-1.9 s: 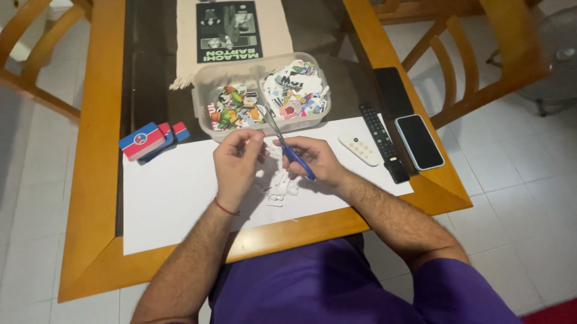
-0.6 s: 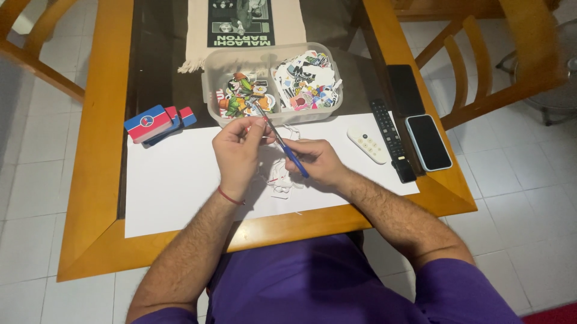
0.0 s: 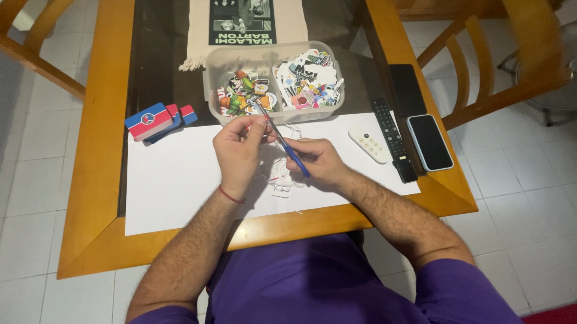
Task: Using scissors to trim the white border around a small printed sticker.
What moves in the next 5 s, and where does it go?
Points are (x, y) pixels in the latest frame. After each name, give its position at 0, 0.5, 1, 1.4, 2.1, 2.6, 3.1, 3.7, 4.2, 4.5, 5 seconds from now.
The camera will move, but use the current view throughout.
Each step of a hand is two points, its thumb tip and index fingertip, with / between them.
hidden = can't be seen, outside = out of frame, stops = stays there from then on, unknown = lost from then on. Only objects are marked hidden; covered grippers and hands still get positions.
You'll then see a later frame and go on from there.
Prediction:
blue-handled scissors: (285, 145) (285, 146) (284, 146) (298, 146) (313, 175) (314, 167) (317, 168) (319, 126) (333, 116) (304, 141) (298, 141)
pink and orange sticker with dark red figure: (302, 101) (302, 101) (302, 101) (302, 101) (302, 101) (302, 101) (300, 89) (305, 143) (303, 127) (275, 111) (274, 112)
left hand: (263, 119)/(265, 119) (262, 119)/(264, 119) (262, 119)/(264, 119) (233, 113)/(236, 112) (253, 86)/(249, 79) (294, 99)/(289, 93) (295, 95)/(292, 91) (306, 143)/(307, 124) (302, 134)/(301, 133) (279, 119)/(276, 115) (279, 119)/(272, 115)
right hand: (284, 166)/(279, 139) (284, 166)/(278, 139) (284, 165)/(279, 140) (301, 172)/(293, 143) (332, 191)/(318, 168) (327, 180)/(317, 158) (339, 174)/(325, 161) (309, 148)/(316, 121) (315, 138)/(321, 115) (303, 164)/(289, 138) (300, 166)/(287, 145)

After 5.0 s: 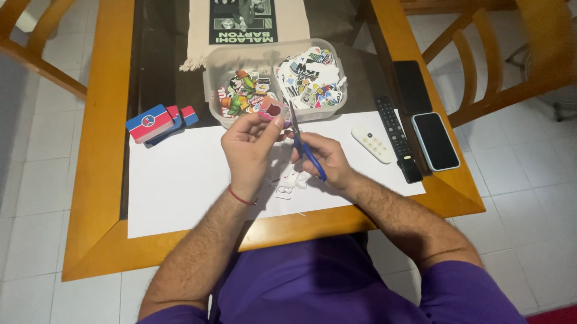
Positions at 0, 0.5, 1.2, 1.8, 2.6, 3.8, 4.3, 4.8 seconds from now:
left hand: (279, 119)/(272, 115) (284, 121)/(275, 117) (285, 120)/(276, 118) (285, 121)/(276, 115) (286, 122)/(285, 126) (287, 123)/(287, 128) (275, 119)/(275, 127) (276, 119)/(276, 126)
right hand: (302, 167)/(288, 145) (301, 165)/(288, 159) (300, 166)/(290, 165) (300, 166)/(289, 163) (299, 164)/(291, 163) (300, 164)/(290, 150) (298, 164)/(290, 140) (303, 172)/(287, 144)

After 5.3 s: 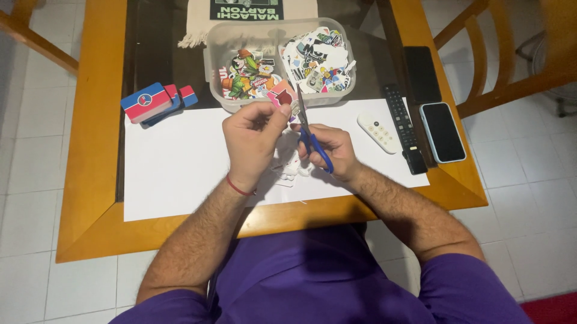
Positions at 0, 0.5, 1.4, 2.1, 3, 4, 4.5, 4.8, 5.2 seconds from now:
left hand: (286, 106)/(283, 114) (288, 106)/(286, 116) (289, 109)/(285, 118) (285, 105)/(284, 113) (296, 110)/(293, 121) (292, 110)/(290, 118) (289, 108)/(286, 116) (285, 105)/(284, 110) (292, 110)/(289, 108)
right hand: (309, 158)/(293, 141) (309, 158)/(295, 144) (310, 154)/(301, 149) (309, 157)/(295, 130) (309, 153)/(301, 153) (310, 155)/(299, 147) (311, 152)/(300, 135) (308, 152)/(297, 129) (308, 152)/(298, 129)

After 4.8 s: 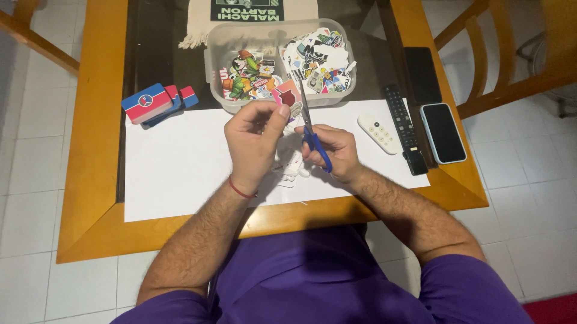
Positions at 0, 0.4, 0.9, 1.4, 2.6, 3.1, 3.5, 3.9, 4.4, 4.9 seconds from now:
pink and orange sticker with dark red figure: (288, 97) (289, 95) (293, 97) (293, 96) (297, 99) (303, 106) (303, 105) (301, 101) (307, 105) (305, 104)
left hand: (285, 106)/(284, 110) (292, 111)/(289, 108) (296, 112)/(296, 115) (291, 110)/(290, 112) (279, 100)/(279, 108) (287, 104)/(286, 112) (288, 105)/(286, 113) (289, 108)/(288, 115) (295, 112)/(294, 121) (296, 113)/(295, 120)
right hand: (308, 152)/(297, 130) (308, 153)/(298, 129) (311, 155)/(300, 133) (309, 155)/(298, 134) (306, 160)/(293, 140) (314, 167)/(292, 146) (312, 165)/(293, 147) (313, 163)/(295, 144) (321, 162)/(297, 140) (319, 161)/(299, 139)

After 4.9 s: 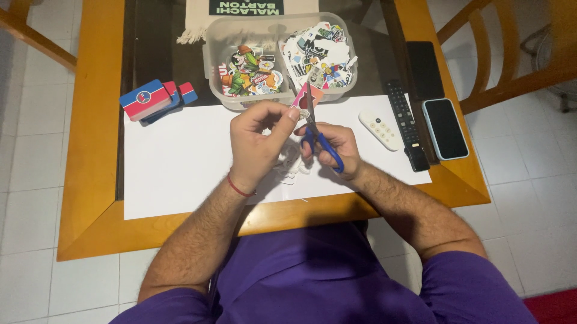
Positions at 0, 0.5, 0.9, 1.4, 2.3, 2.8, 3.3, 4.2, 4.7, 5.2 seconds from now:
pink and orange sticker with dark red figure: (306, 100) (302, 100) (304, 100) (303, 102) (305, 103) (303, 101) (302, 99) (300, 119) (303, 117) (305, 115)
left hand: (297, 109)/(295, 116) (302, 114)/(302, 124) (313, 120)/(311, 129) (314, 120)/(312, 131) (307, 121)/(302, 131) (301, 115)/(297, 125) (295, 113)/(293, 122) (298, 113)/(297, 121) (298, 114)/(298, 123) (300, 115)/(301, 124)
right hand: (320, 158)/(299, 136) (318, 158)/(303, 155) (317, 158)/(303, 155) (318, 155)/(305, 153) (317, 152)/(306, 147) (317, 154)/(304, 149) (317, 153)/(302, 132) (319, 162)/(303, 158) stops

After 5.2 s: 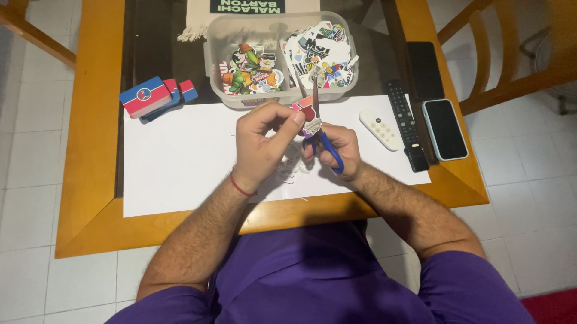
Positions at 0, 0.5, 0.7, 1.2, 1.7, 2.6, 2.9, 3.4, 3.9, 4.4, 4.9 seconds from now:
right hand: (318, 160)/(303, 156) (317, 157)/(305, 155) (315, 161)/(304, 158) (323, 162)/(303, 158) (321, 160)/(303, 156) (320, 156)/(305, 152) (316, 153)/(304, 152) (318, 152)/(306, 149) (318, 153)/(303, 143) stops

